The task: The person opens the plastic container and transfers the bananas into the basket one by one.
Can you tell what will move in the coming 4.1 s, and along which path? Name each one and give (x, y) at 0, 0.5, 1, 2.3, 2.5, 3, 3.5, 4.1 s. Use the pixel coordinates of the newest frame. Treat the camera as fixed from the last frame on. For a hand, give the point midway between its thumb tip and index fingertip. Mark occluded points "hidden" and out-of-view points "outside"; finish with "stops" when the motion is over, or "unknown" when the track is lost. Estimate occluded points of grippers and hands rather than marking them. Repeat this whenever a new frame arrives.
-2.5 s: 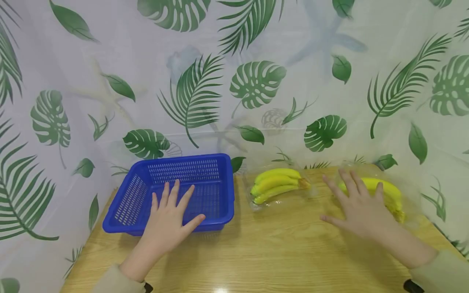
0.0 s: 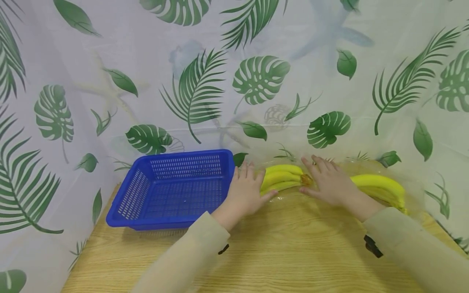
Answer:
clear plastic clamshell container: (282, 183) (282, 183) (282, 183) (283, 191) (284, 194) (286, 199) (288, 206) (287, 210)
bunch of yellow bananas: (281, 178) (281, 178) (280, 178) (282, 187) (283, 190) (285, 195) (287, 201) (286, 206)
left hand: (275, 177) (274, 180) (272, 183) (271, 192) (271, 195) unknown
right hand: (302, 171) (303, 174) (303, 179) (310, 194) (310, 197) (313, 204) (316, 211) (316, 217)

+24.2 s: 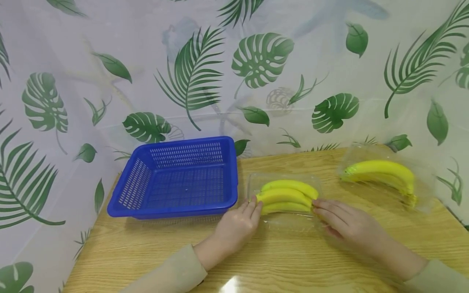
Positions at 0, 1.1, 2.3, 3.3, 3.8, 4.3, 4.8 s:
left hand: (263, 201) (262, 202) (265, 202) (265, 200) (264, 195) (264, 188) (263, 177)
right hand: (318, 210) (322, 207) (322, 204) (323, 200) (325, 195) (326, 187) (324, 175)

